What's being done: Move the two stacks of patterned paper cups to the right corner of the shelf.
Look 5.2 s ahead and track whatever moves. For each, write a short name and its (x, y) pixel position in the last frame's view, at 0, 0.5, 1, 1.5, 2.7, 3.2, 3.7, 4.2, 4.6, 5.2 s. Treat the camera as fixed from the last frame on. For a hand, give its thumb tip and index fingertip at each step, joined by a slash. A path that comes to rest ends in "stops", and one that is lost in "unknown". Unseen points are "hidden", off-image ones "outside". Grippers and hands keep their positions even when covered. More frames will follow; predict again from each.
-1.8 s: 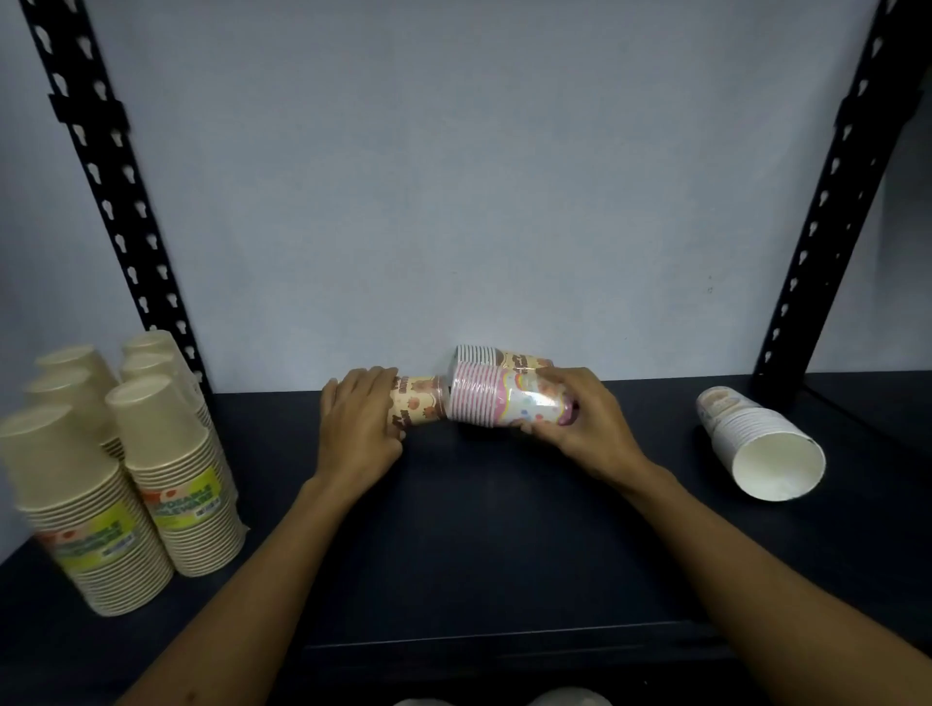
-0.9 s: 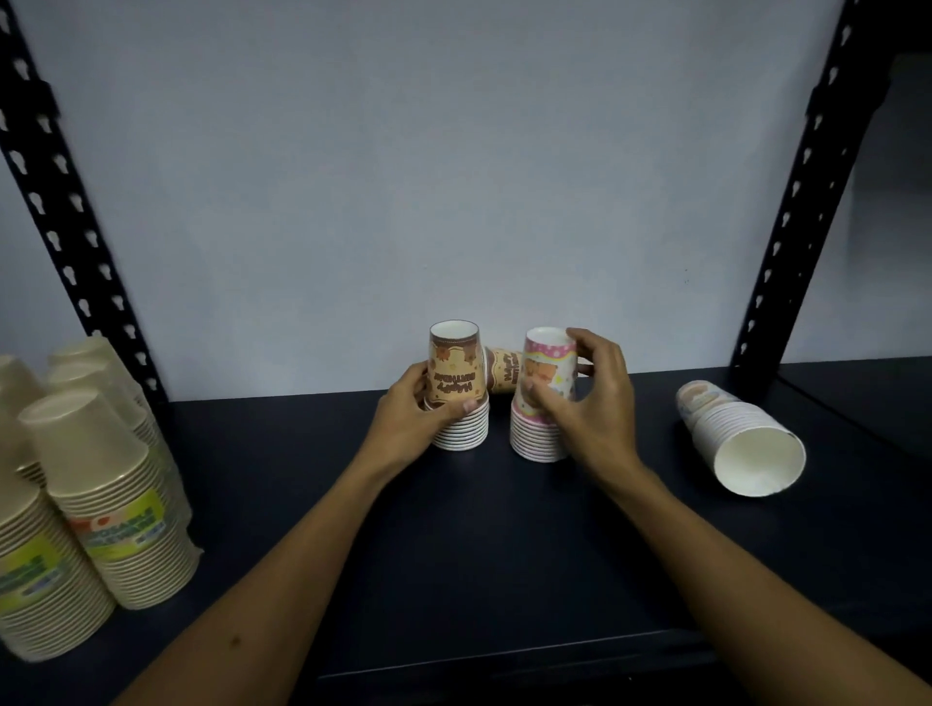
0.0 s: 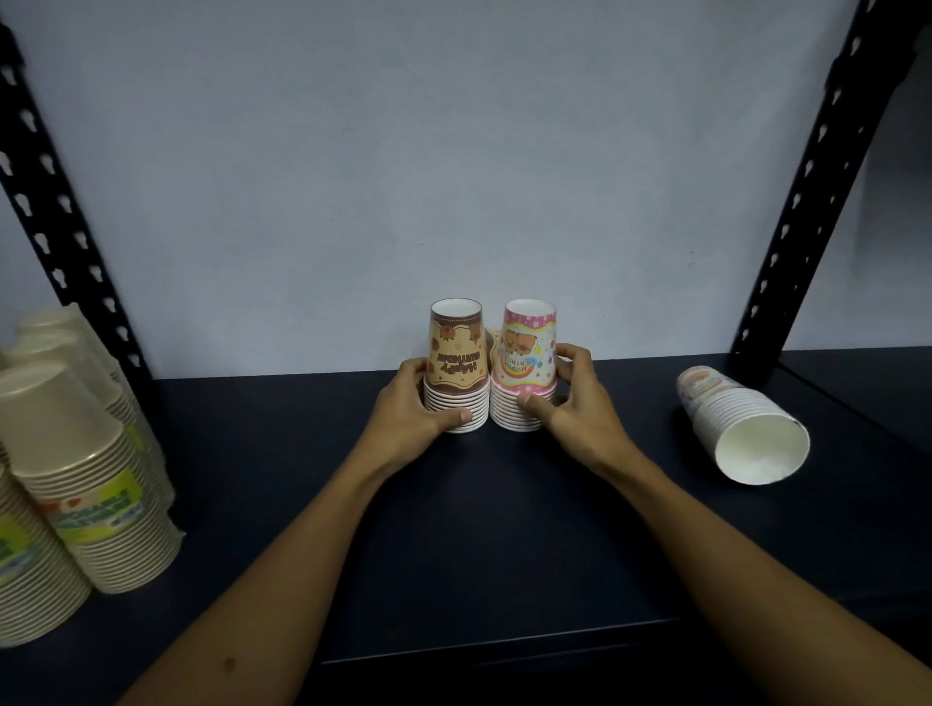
brown birthday-print cup stack: (457, 364) (458, 365) (459, 363) (457, 367) (886, 364) (856, 422) (792, 390) (780, 379) stops
pink patterned cup stack: (524, 364) (524, 362) (525, 362) (524, 365) outside outside (899, 410) (884, 401) stops
left hand: (473, 417)/(440, 361) (470, 417)/(438, 363) (467, 417)/(441, 369) (467, 419)/(443, 373) (894, 451)/(843, 368) (851, 478)/(834, 417) (780, 442)/(761, 389) (775, 427)/(747, 388) stops
right hand: (518, 397)/(546, 347) (516, 398)/(542, 346) (514, 402)/(543, 347) (514, 406)/(541, 352) outside outside (884, 453)/outside (868, 448)/(918, 396) (862, 446)/(918, 404) (862, 445)/(912, 402)

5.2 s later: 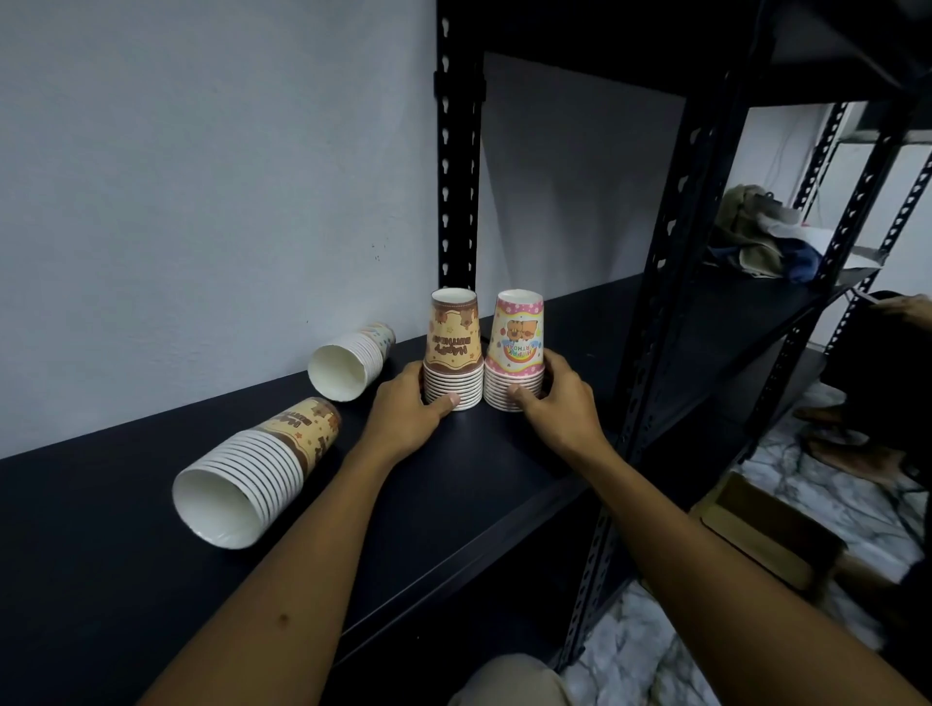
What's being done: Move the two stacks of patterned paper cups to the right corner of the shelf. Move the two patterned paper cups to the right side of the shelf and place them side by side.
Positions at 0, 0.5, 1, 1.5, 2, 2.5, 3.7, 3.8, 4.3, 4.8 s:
brown birthday-print cup stack: (258, 470) (258, 470) (258, 470) (258, 470) (202, 441) (156, 423) (169, 388) stops
pink patterned cup stack: (349, 364) (349, 364) (349, 364) (349, 364) (349, 364) (349, 364) (272, 361) (265, 363) (255, 374) (252, 372)
left hand: (455, 397)/(433, 363) (451, 401)/(431, 364) (432, 433)/(422, 404) (381, 448)/(365, 447) (228, 476)/(133, 451) (199, 460)/(117, 444) (209, 418)/(133, 408) (211, 418)/(132, 403) (183, 441)/(112, 387) (165, 435)/(114, 393)
right hand: (510, 388)/(533, 346) (509, 390)/(531, 354) (515, 400)/(540, 373) (473, 457)/(477, 465) (373, 469)/(395, 476) (350, 416)/(372, 394) (237, 425)/(270, 370) (225, 427)/(257, 374) (246, 420)/(264, 357) (237, 415)/(262, 354)

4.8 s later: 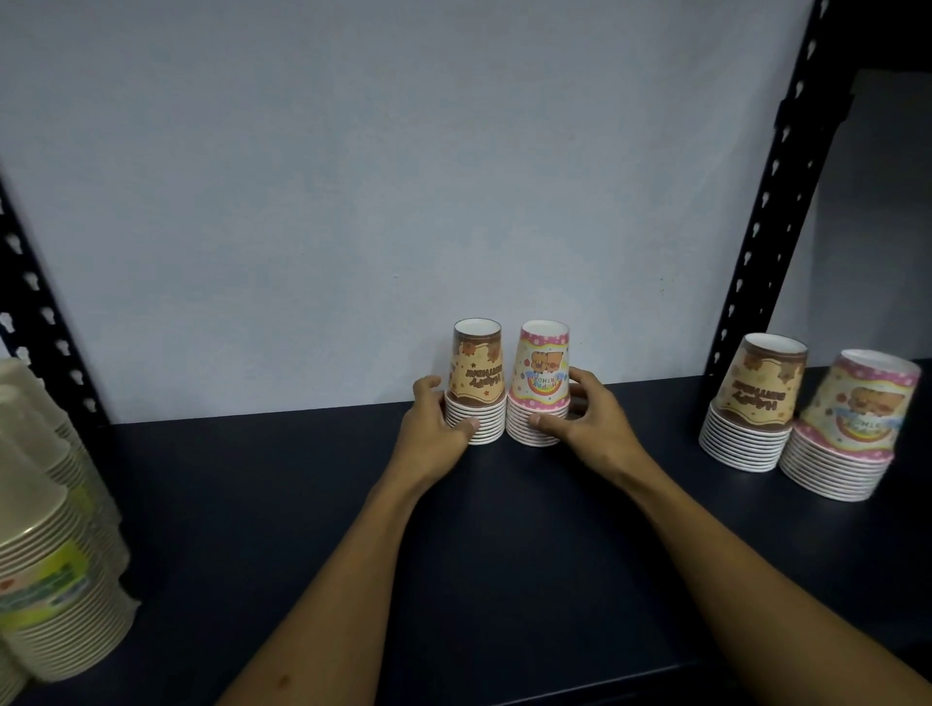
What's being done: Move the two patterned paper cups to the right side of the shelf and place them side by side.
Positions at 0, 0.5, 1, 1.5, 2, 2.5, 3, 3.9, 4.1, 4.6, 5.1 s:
brown birthday-print cup stack: (476, 380) (471, 379) (473, 380) (474, 379) (513, 397) (649, 434) (784, 457) (803, 456) (803, 455) (806, 456) (811, 460)
pink patterned cup stack: (539, 381) (537, 381) (536, 380) (538, 379) (585, 401) (743, 452) (904, 486) (915, 485) stops
left hand: (477, 419)/(447, 376) (481, 408)/(431, 365) (474, 409)/(453, 377) (474, 411)/(454, 378) (512, 429)/(493, 395) (631, 465)/(604, 421) (746, 489)/(711, 439) (761, 490)/(717, 424) (757, 502)/(714, 435) (756, 499)/(718, 439) (750, 502)/(675, 417)
right hand: (529, 418)/(552, 368) (529, 417)/(552, 369) (529, 418)/(550, 368) (530, 420)/(553, 367) (572, 445)/(602, 389) (708, 500)/(742, 433) (848, 536)/(901, 464) (844, 529)/(898, 470) (840, 531)/(898, 469) (835, 531)/(888, 473) (837, 540)/(892, 479)

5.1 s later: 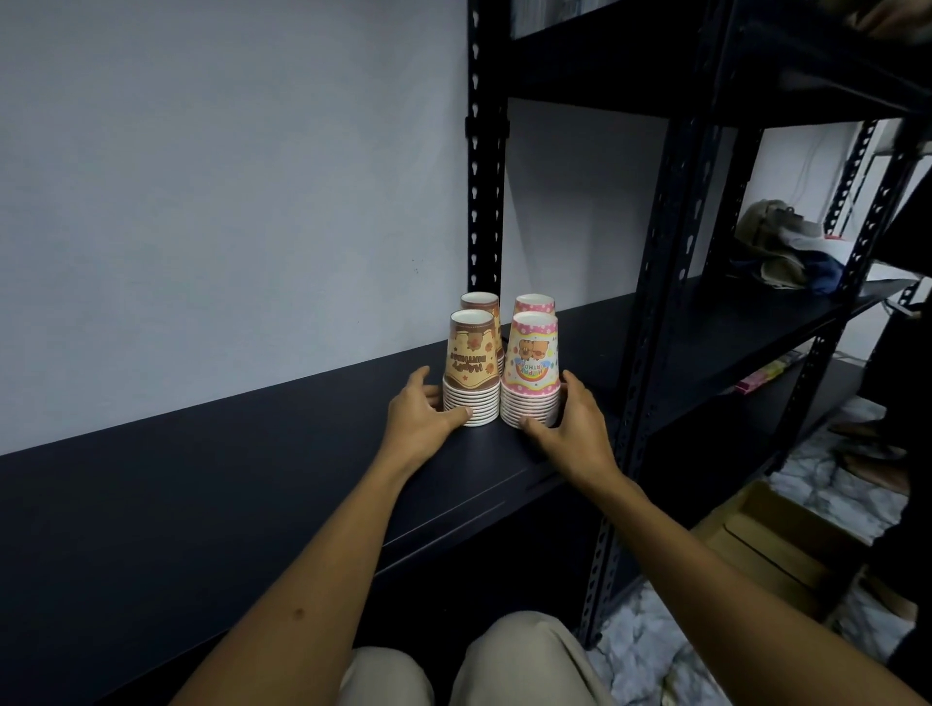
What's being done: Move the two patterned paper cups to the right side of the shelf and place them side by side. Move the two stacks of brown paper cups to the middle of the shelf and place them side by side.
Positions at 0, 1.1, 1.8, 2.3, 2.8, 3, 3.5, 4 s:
brown birthday-print cup stack: (472, 367) (450, 379) stops
pink patterned cup stack: (532, 370) (493, 394) stops
wrapped plain brown cup stack: hidden outside outside outside outside outside (107, 420) (99, 407)
wrapped plain brown cup stack: outside outside outside outside outside (80, 464) (176, 403) (171, 390)
left hand: (470, 412)/(422, 365) (169, 555)/(153, 538) outside outside outside (25, 562)/outside (137, 471)/(99, 434) (133, 453)/(91, 426)
right hand: (520, 421)/(546, 374) (244, 518)/(259, 511) outside outside outside (84, 542)/(102, 459) (177, 462)/(193, 406) (176, 447)/(189, 395)

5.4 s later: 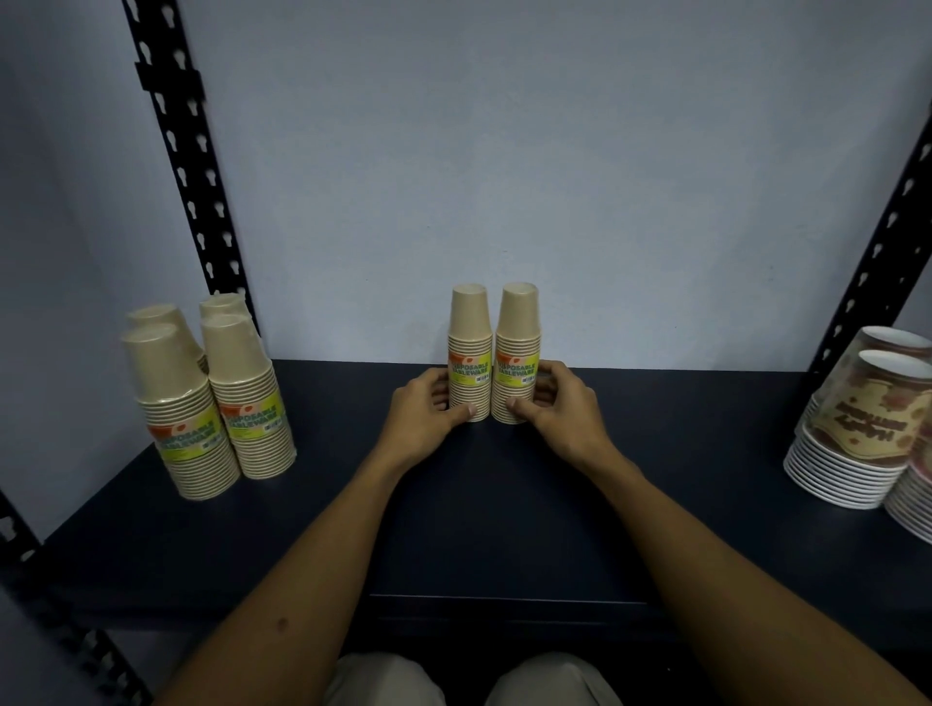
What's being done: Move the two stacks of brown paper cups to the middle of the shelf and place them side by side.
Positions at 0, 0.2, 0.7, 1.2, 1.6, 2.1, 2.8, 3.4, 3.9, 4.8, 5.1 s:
wrapped plain brown cup stack: (469, 354) (470, 354) (469, 293) stops
wrapped plain brown cup stack: (515, 354) (515, 354) (520, 292) stops
wrapped plain brown cup stack: (182, 413) (182, 413) (182, 413) (182, 413) (182, 413) (181, 413) (255, 406) (452, 389) (470, 384) stops
wrapped plain brown cup stack: (250, 397) (250, 397) (250, 397) (250, 397) (250, 397) (245, 396) (314, 396) (506, 389) (522, 384) stops
left hand: (476, 410)/(458, 368) (475, 414)/(456, 370) (445, 428)/(436, 410) (372, 484)/(371, 471) (216, 522)/(206, 508) (206, 467)/(129, 427) (271, 454)/(252, 422) (458, 437)/(440, 403) (474, 433)/(456, 396) (471, 443)/(455, 407) (474, 447)/(454, 412)
right hand: (508, 401)/(525, 362) (508, 403)/(526, 362) (523, 421)/(547, 394) (443, 474)/(442, 461) (318, 489)/(328, 468) (243, 450)/(270, 391) (310, 445)/(330, 397) (497, 438)/(511, 393) (515, 439)/(530, 393) (510, 446)/(530, 401) (520, 443)/(531, 400)

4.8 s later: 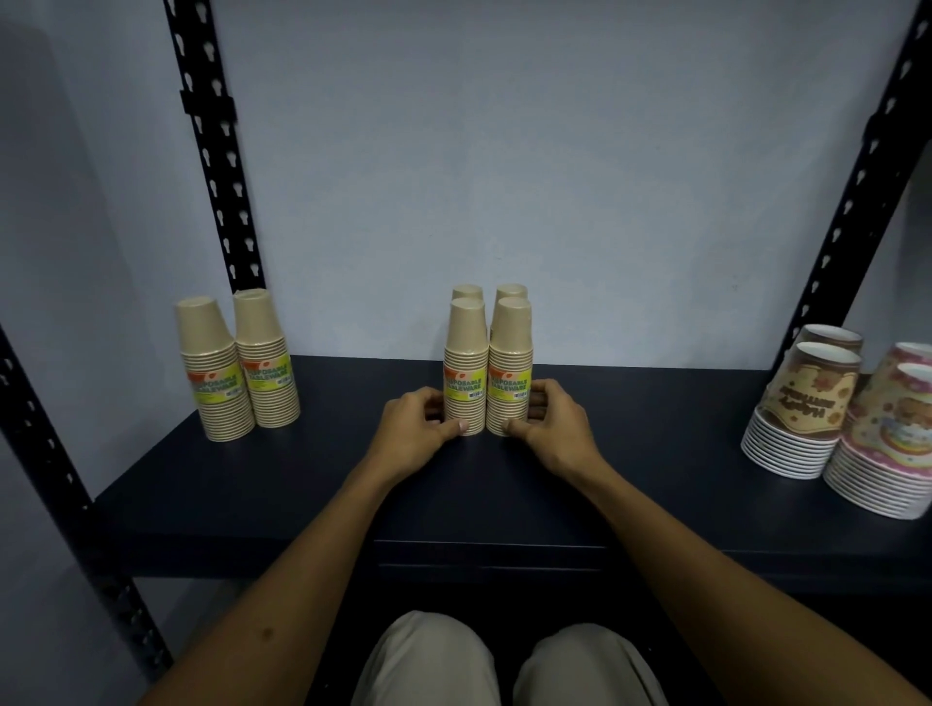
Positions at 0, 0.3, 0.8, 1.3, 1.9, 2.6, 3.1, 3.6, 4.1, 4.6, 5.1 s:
wrapped plain brown cup stack: (216, 368) (216, 368) (216, 368) (216, 368) (216, 368) (216, 368) (216, 368) (214, 368) (237, 378) (350, 396) (447, 397)
wrapped plain brown cup stack: (266, 358) (266, 358) (266, 358) (266, 358) (266, 358) (266, 358) (266, 358) (266, 359) (291, 371) (402, 391) (502, 398)
left hand: (467, 422)/(453, 393) (470, 427)/(453, 397) (464, 422)/(458, 400) (465, 426)/(457, 403) (441, 453)/(426, 449) (266, 469)/(244, 455) (226, 431)/(182, 402) (235, 422)/(210, 388) (258, 436)/(236, 399) (363, 459)/(345, 414) (458, 462)/(440, 414)
right hand: (502, 425)/(520, 387) (510, 423)/(521, 387) (509, 421)/(520, 390) (509, 420)/(522, 391) (496, 466)/(507, 465) (338, 464)/(359, 464) (273, 429)/(308, 378) (263, 418)/(273, 368) (284, 433)/(300, 380) (392, 461)/(407, 405) (482, 465)/(500, 404)

